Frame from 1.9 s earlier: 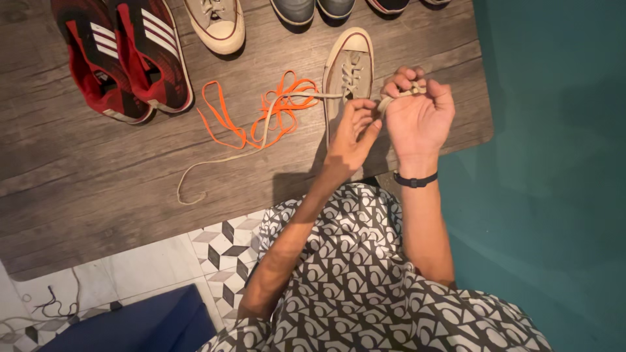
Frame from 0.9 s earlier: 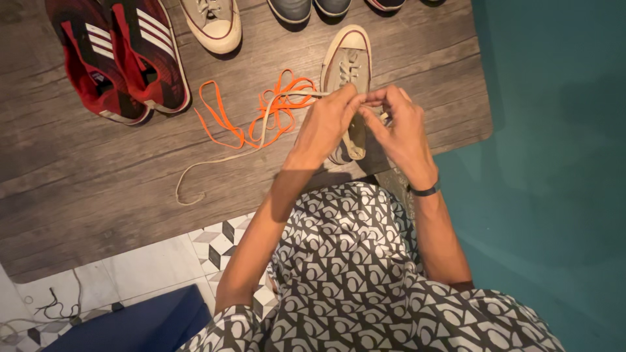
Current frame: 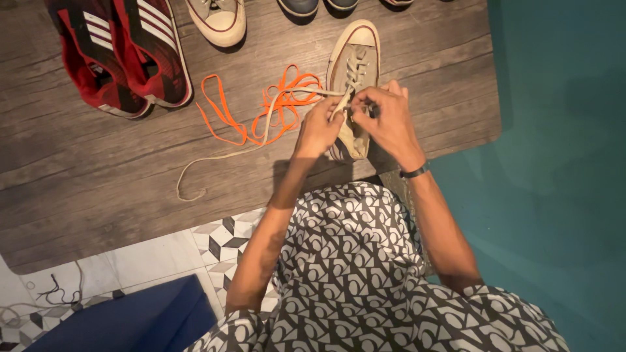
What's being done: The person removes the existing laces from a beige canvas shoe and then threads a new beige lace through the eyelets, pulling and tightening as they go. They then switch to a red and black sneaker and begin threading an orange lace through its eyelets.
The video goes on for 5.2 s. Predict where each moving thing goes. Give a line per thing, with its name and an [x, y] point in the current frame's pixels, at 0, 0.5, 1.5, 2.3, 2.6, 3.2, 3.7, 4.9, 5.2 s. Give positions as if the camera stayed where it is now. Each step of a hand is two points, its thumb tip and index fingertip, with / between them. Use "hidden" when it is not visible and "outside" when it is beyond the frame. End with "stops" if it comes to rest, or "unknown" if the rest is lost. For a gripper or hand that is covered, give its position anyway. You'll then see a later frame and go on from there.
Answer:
beige shoelace: [346, 93] [344, 93] [344, 93] [349, 87] [351, 81] [352, 81] [352, 87] [347, 94] [348, 93]
left hand: [341, 113]/[342, 100] [339, 114]/[345, 103] [339, 102]/[341, 99] [347, 93]/[340, 79] [357, 103]/[359, 91] [361, 102]/[358, 96] [358, 86]/[358, 103] [343, 109]/[348, 102] [340, 106]/[344, 102]
right hand: [354, 111]/[356, 104] [351, 108]/[354, 101] [350, 104]/[349, 98] [357, 96]/[359, 94] [365, 97]/[361, 98] [370, 100]/[368, 101] [361, 100]/[364, 94] [351, 106]/[353, 101] [351, 107]/[354, 101]

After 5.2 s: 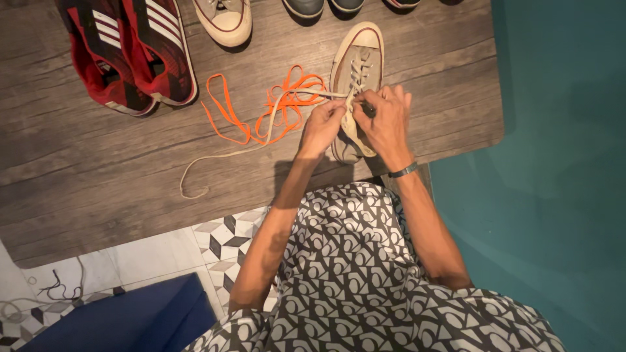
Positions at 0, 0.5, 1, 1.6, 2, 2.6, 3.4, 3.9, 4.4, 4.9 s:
beige shoelace: [352, 94] [351, 96] [352, 95] [351, 96] [351, 97] [305, 109] [296, 119] [322, 123] [320, 110] [323, 117]
left hand: [343, 107]/[348, 104] [343, 107]/[346, 107] [337, 107]/[341, 105] [324, 109]/[328, 106] [348, 105]/[342, 109] [182, 188]/[193, 185] [244, 152]/[245, 141] [334, 46]/[345, 50] [339, 115]/[339, 105] [321, 153]/[321, 154]
right hand: [355, 108]/[358, 103] [353, 108]/[356, 103] [352, 103]/[377, 78] [366, 116]/[375, 117] [357, 120]/[367, 117] [363, 115]/[373, 116] [311, 109]/[313, 99] [323, 164]/[321, 158] [355, 82]/[340, 102] [352, 87]/[347, 90]

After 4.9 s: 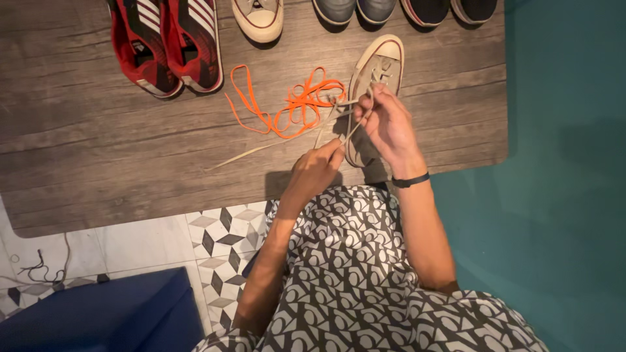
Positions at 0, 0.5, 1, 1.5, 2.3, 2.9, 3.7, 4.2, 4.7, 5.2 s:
beige shoelace: [346, 115] [361, 105] [372, 103] [376, 95] [380, 104] [380, 102] [379, 97] [381, 103] [378, 102] [384, 97]
left hand: [340, 150]/[339, 151] [357, 106]/[364, 104] [366, 114]/[368, 118] [387, 89]/[381, 82] [380, 105]/[380, 99] [378, 112]/[377, 108] [380, 110]/[380, 106] [379, 114]/[380, 109] [375, 119]/[378, 107] [373, 123]/[387, 78]
right hand: [379, 89]/[373, 92] [364, 116]/[366, 114] [380, 111]/[378, 93] [395, 83]/[400, 92] [387, 112]/[389, 109] [393, 111]/[391, 112] [396, 114]/[386, 112] [390, 117]/[385, 115] [394, 111]/[389, 112] [496, 96]/[487, 86]

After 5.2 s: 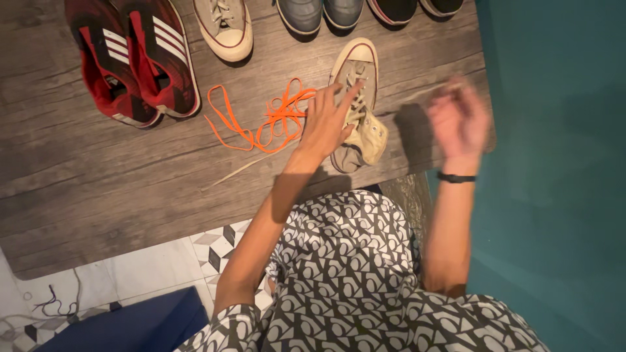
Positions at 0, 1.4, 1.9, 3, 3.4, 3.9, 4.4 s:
beige shoelace: [358, 104] [363, 112] [349, 103] [361, 102] [357, 104] [345, 109] [344, 112]
left hand: [351, 130]/[358, 85] [321, 119]/[315, 122] [391, 140]/[392, 123] [370, 116]/[362, 114] [361, 98]/[356, 119] [335, 126]/[335, 117] [338, 129]/[341, 120]
right hand: [467, 91]/[456, 82] [544, 78]/[528, 73] [435, 103]/[389, 100] [370, 121]/[371, 121] [365, 115]/[369, 114] [348, 122]/[351, 117] [347, 123]/[349, 118]

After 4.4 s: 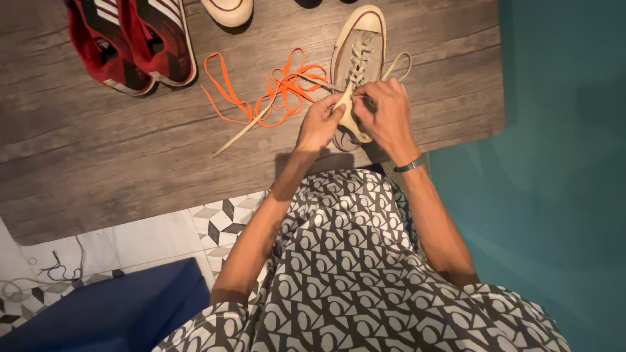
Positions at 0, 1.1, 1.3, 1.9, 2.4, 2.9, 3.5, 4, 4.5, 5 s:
beige shoelace: [352, 88] [353, 87] [354, 86] [353, 86] [353, 82] [364, 82] [364, 85] [362, 86] [365, 87] [364, 80]
left hand: [345, 107]/[348, 97] [345, 100]/[350, 97] [346, 99]/[349, 97] [345, 101]/[348, 97] [335, 94]/[346, 91] [356, 97]/[362, 78] [364, 93]/[355, 99] [357, 76]/[356, 108] [362, 101]/[363, 93] [357, 77]/[356, 76]
right hand: [355, 101]/[358, 95] [357, 98]/[362, 92] [356, 99]/[363, 92] [357, 97]/[359, 92] [357, 91]/[360, 83] [373, 91]/[374, 87] [370, 100]/[372, 97] [364, 99]/[368, 94] [373, 101]/[372, 103] [368, 85]/[371, 82]

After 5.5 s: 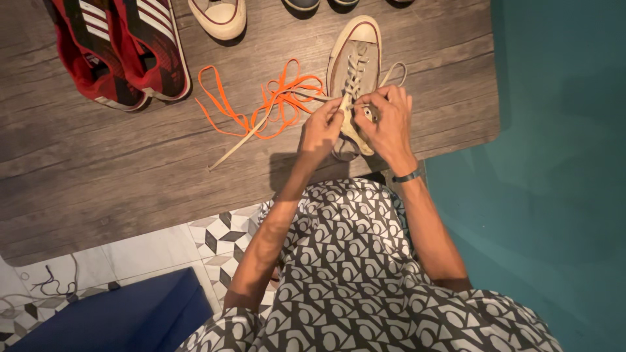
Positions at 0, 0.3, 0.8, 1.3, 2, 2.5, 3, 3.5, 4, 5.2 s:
left hand: [341, 112]/[343, 100] [343, 111]/[344, 98] [341, 112]/[346, 103] [343, 111]/[344, 106] [341, 111]/[345, 106] [342, 110]/[345, 106] [344, 110]/[346, 105] [343, 111]/[344, 106] [345, 113]/[345, 107] [361, 109]/[356, 103]

